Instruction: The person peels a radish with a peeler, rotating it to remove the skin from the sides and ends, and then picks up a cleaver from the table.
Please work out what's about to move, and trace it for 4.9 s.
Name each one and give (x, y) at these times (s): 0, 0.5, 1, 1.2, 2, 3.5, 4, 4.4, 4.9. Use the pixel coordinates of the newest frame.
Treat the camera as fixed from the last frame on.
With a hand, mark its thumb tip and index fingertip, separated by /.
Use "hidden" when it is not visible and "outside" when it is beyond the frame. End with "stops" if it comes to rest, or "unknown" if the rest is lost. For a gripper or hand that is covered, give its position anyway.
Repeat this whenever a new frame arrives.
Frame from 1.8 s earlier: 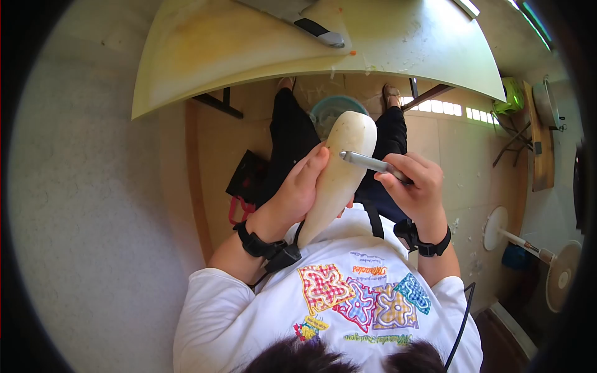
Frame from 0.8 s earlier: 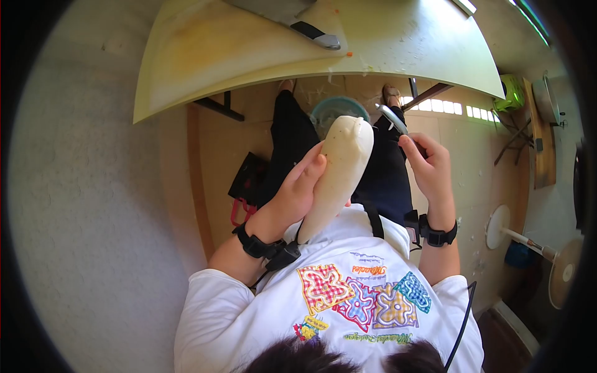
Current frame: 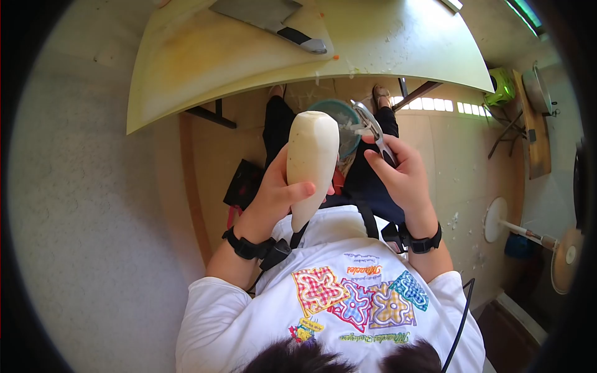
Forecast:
white daikon radish: (312, 165) (327, 165) (322, 163) (329, 157) (401, 149) (404, 173) (406, 172) (400, 173) (399, 173)
metal vegetable peeler: (374, 131) (374, 149) (383, 133) (394, 130) hidden hidden hidden hidden hidden
left hand: (317, 185)/(322, 139) (323, 188)/(343, 153) (320, 156)/(340, 136) (332, 149)/(341, 133) (335, 126)/(331, 110) (262, 229)/(272, 231) (263, 233)/(273, 236) (264, 242)/(273, 243) (265, 248)/(274, 249)
right hand: (366, 154)/(367, 147) (367, 157)/(371, 140) (371, 154)/(381, 160) (365, 155)/(367, 149) (420, 144)/(389, 135) (421, 167)/(397, 152) (424, 170)/(398, 152) (418, 170)/(392, 154) (416, 169)/(390, 153)

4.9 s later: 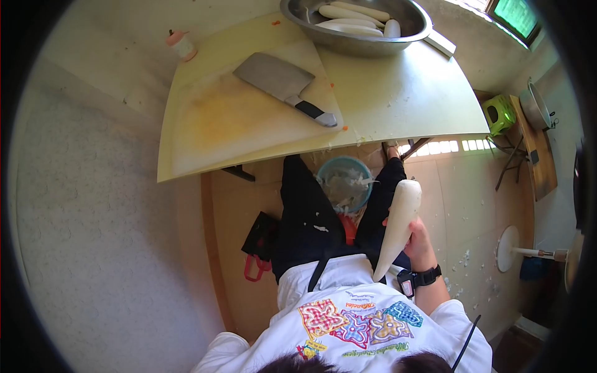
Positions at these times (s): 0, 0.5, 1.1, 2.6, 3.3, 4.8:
white daikon radish: (399, 226) (392, 215) (347, 215) (332, 248) (327, 237) (339, 228)
metal vegetable peeler: hidden hidden (374, 196) (359, 235) (396, 223) (407, 215)
left hand: (281, 293)/(290, 295) (266, 273)/(271, 274) (339, 197)/(363, 197) (316, 225)/(349, 246) (311, 214)/(347, 214) (319, 204)/(355, 206)
right hand: (413, 221)/(392, 209) (404, 212)/(387, 202) (366, 208)/(359, 208) (360, 244)/(364, 234) (375, 239)/(384, 240) (391, 241)/(383, 224)

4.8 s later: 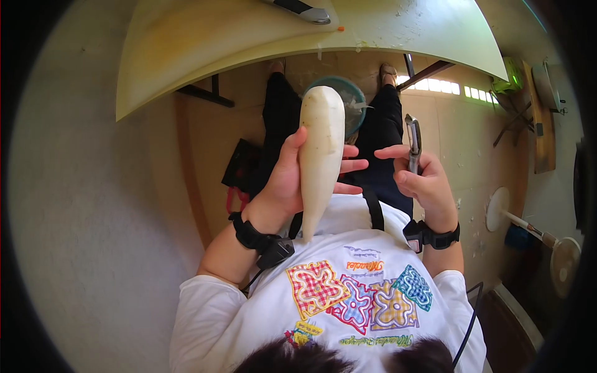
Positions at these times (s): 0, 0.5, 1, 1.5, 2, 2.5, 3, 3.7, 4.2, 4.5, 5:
white daikon radish: (321, 155) (321, 153) (320, 155) (330, 160) (332, 168) (331, 172) (336, 184) (335, 141) (333, 149) (336, 154) (340, 167)
metal vegetable peeler: (413, 146) (402, 138) (374, 135) (352, 175) (356, 179) (361, 168) (378, 150) (392, 140) (368, 179) (361, 176) (374, 149)
left hand: (292, 121)/(343, 127) (302, 120)/(343, 136) (298, 119)/(340, 141) (305, 126)/(352, 159) (306, 133)/(353, 168) (305, 138)/(354, 170) (316, 155)/(355, 181) (324, 137)/(344, 124) (350, 191)/(342, 138) (349, 198)/(347, 143) (347, 207)/(349, 155)
right hand: (390, 178)/(380, 154) (380, 170)/(368, 161) (382, 155)/(374, 153) (360, 186)/(361, 170) (364, 191)/(365, 176) (369, 177)/(372, 164) (382, 161)/(386, 152) (398, 152)/(390, 159) (373, 189)/(382, 174) (364, 187)/(374, 172) (376, 165)/(388, 153)

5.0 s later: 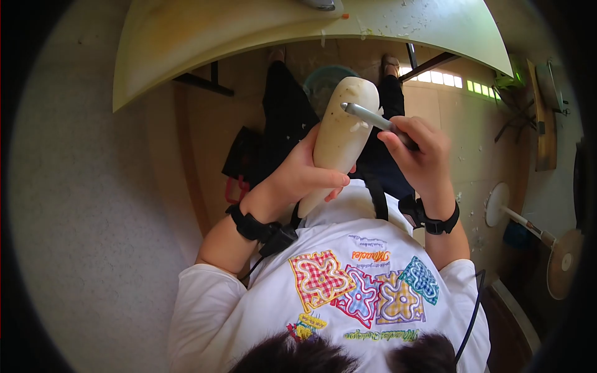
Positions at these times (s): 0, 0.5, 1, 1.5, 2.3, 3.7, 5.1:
white daikon radish: (341, 139) (342, 146) (339, 156) (337, 164) (349, 179) (336, 154) (341, 148)
metal vegetable peeler: (377, 121) (365, 153) (377, 132) (394, 113) (435, 117) (413, 153) (363, 165)
left hand: (349, 180)/(351, 129) (342, 189)/(349, 131) (339, 195)/(345, 140) (333, 211)/(344, 144) (335, 223)/(354, 167) (343, 188)/(346, 145) (342, 184)/(335, 107)
right hand: (379, 137)/(391, 125) (370, 165)/(380, 150) (377, 146)/(388, 133) (394, 128)/(400, 132) (395, 131)/(397, 130) (373, 159)/(401, 173) (379, 160)/(382, 158)

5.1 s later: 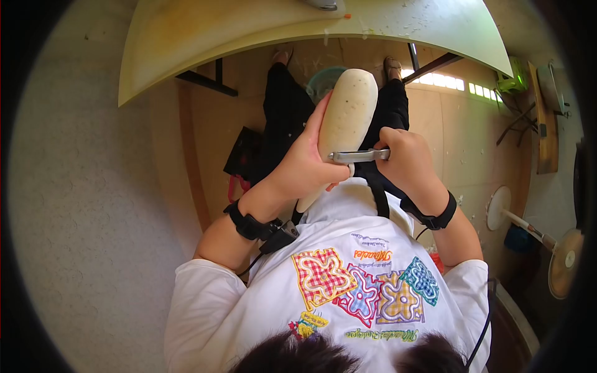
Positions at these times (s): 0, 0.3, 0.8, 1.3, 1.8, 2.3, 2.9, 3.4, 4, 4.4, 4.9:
white daikon radish: (343, 133) (345, 138) (345, 144) (373, 172) (356, 142) (347, 132) (349, 136) (348, 144) (346, 142) (346, 140) (342, 139)
metal vegetable peeler: (366, 156) (374, 143) (387, 120) (383, 118) (412, 111) (379, 156) (365, 158) (376, 144) (377, 131) (384, 115) (385, 103)
left hand: (344, 171)/(336, 92) (347, 179)/(340, 101) (343, 188)/(343, 112) (346, 212)/(373, 130) (342, 191)/(352, 106) (347, 175)/(341, 99) (346, 174)/(341, 101) (343, 181)/(340, 105) (340, 181)/(336, 107) (342, 181)/(333, 103) (334, 179)/(321, 101)
right hand: (382, 150)/(385, 149) (389, 142)/(392, 140) (400, 124)/(406, 128) (397, 135)/(403, 130) (410, 130)/(410, 127) (384, 162)/(390, 163) (382, 162)/(386, 157) (391, 147)/(396, 148) (399, 137)/(404, 140) (403, 126)/(406, 130) (404, 119)/(404, 119)

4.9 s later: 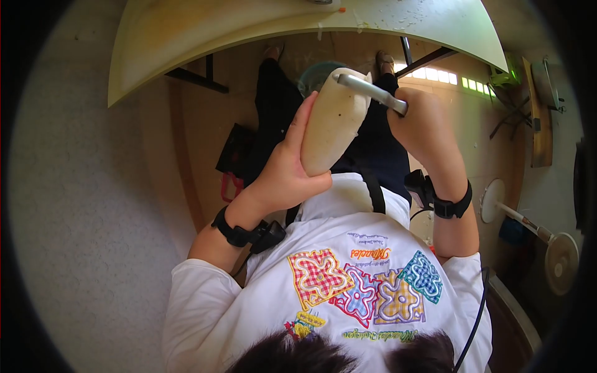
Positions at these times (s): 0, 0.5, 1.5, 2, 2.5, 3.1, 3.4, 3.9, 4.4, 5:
white daikon radish: (333, 129) (348, 134) (333, 115) (330, 111) (337, 113) (343, 114) (341, 116) (346, 123) (333, 95) (328, 93)
metal vegetable peeler: (376, 93) (405, 74) (416, 98) (413, 89) (414, 89) (416, 84) (428, 73) (427, 64) (426, 64) (394, 140)
strip of radish peel: hidden hidden (375, 108) (383, 88) hidden hidden hidden hidden hidden hidden
left hand: (326, 170)/(312, 92) (338, 179)/(336, 95) (334, 173)/(319, 85) (328, 168)/(314, 82) (339, 169)/(321, 80) (337, 160)/(328, 77) (333, 161)/(325, 79) (335, 163)/(332, 86) (337, 147)/(320, 79) (289, 79)/(327, 66)
right hand: (395, 109)/(395, 109) (413, 99)/(414, 91) (379, 123)/(382, 124) (385, 106)/(386, 98) (376, 109)/(378, 109) (378, 106)/(381, 107) (390, 98)/(402, 100) (386, 84)/(385, 80) (405, 77)/(412, 71) (376, 144)/(398, 148)

